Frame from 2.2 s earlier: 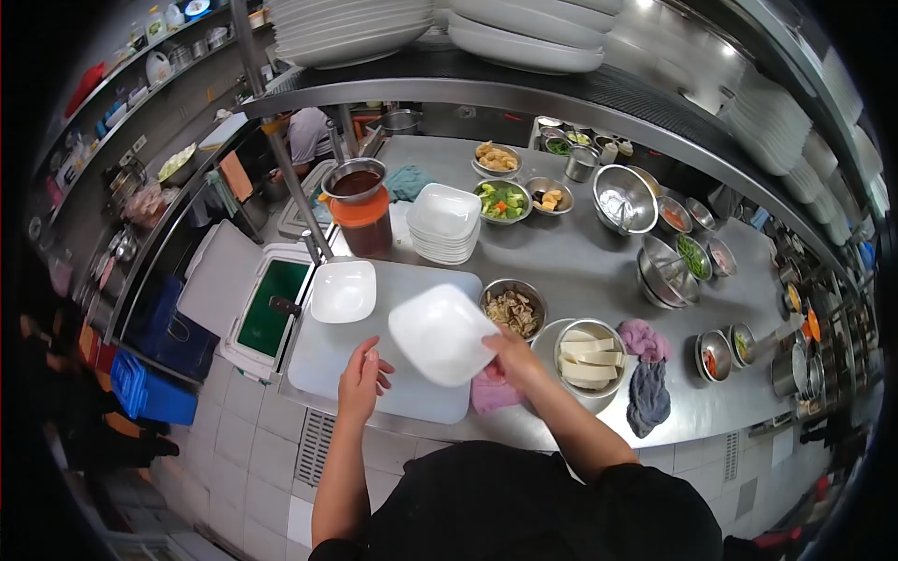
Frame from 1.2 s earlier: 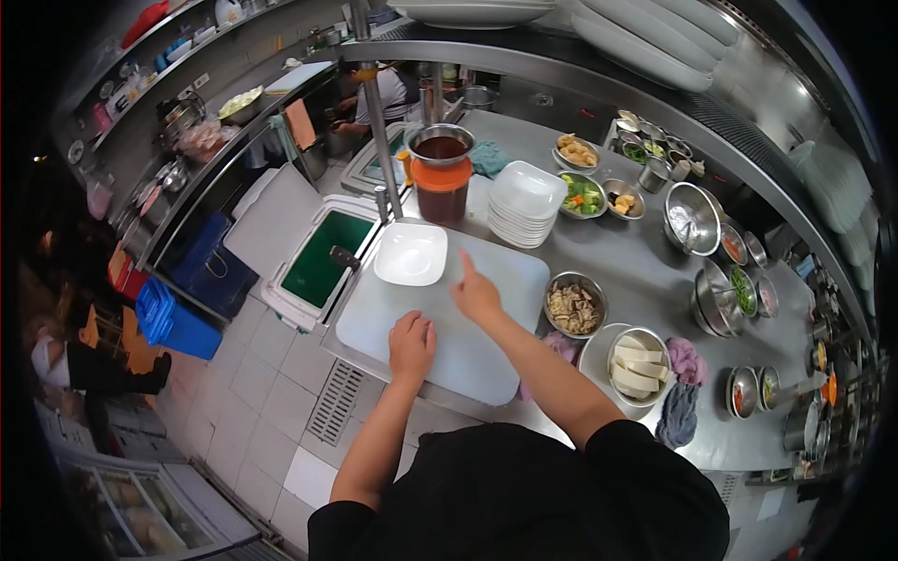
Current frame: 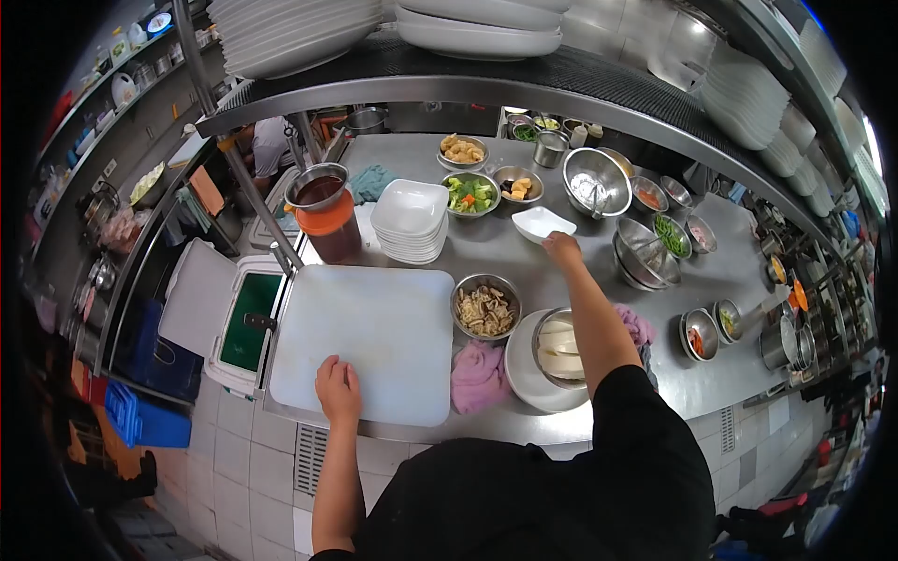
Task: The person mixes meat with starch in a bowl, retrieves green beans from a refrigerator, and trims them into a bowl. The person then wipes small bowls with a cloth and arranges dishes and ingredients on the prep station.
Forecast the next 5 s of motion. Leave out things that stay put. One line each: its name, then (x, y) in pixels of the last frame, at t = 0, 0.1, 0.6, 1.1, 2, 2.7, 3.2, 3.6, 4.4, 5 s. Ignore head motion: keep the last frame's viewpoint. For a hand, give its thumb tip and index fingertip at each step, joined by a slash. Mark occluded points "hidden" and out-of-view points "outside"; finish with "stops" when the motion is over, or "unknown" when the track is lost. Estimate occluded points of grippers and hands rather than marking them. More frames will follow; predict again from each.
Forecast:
left hand: (348, 365)/(346, 362) (349, 365)/(345, 362) (347, 364)/(344, 361) (291, 308)/(278, 302) (300, 313)/(287, 306) stops
right hand: (543, 240)/(547, 236) (538, 243)/(540, 235) (582, 110)/(572, 103) (571, 59)/(581, 58) (575, 65)/(592, 64) stops

